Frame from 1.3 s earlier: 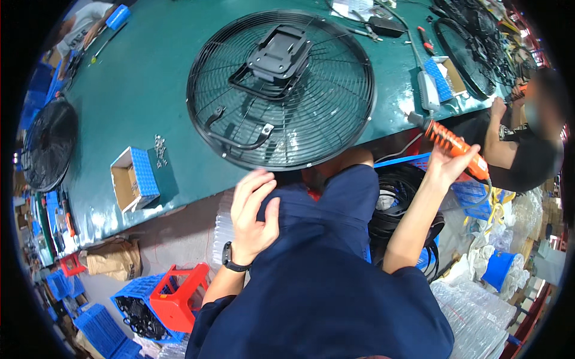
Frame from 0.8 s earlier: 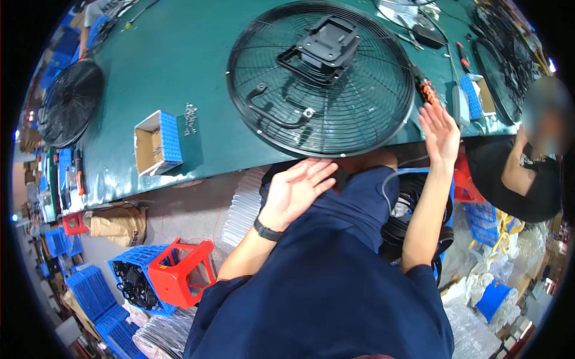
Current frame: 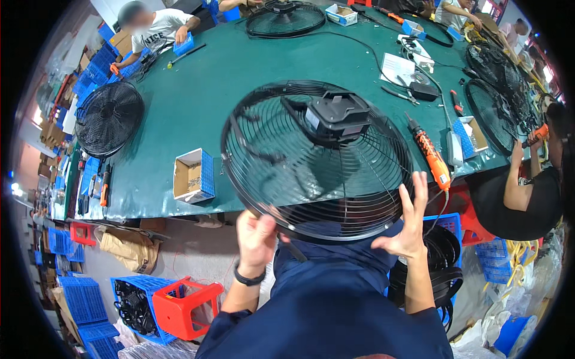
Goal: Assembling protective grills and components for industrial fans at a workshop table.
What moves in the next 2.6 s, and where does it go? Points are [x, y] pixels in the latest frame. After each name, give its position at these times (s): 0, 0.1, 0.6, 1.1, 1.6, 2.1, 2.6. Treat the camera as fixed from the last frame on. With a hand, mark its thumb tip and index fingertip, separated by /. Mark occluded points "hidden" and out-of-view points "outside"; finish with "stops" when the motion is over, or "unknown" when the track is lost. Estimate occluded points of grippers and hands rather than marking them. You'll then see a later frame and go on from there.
black round fan grill with motor: [319, 160] [314, 153] [373, 92] [360, 145] [352, 131] [367, 110] [437, 44]
left hand: [268, 213]/[277, 215] [264, 192]/[273, 187] [286, 130]/[265, 111] [264, 171]/[265, 125] [252, 170]/[253, 123] [271, 172]/[266, 143] [318, 216]/[314, 188]
right hand: [370, 239]/[404, 185] [374, 231]/[413, 181] [452, 185]/[461, 154] [459, 175]/[438, 168] [424, 214]/[420, 177] [425, 178]/[420, 156] [458, 72]/[446, 70]

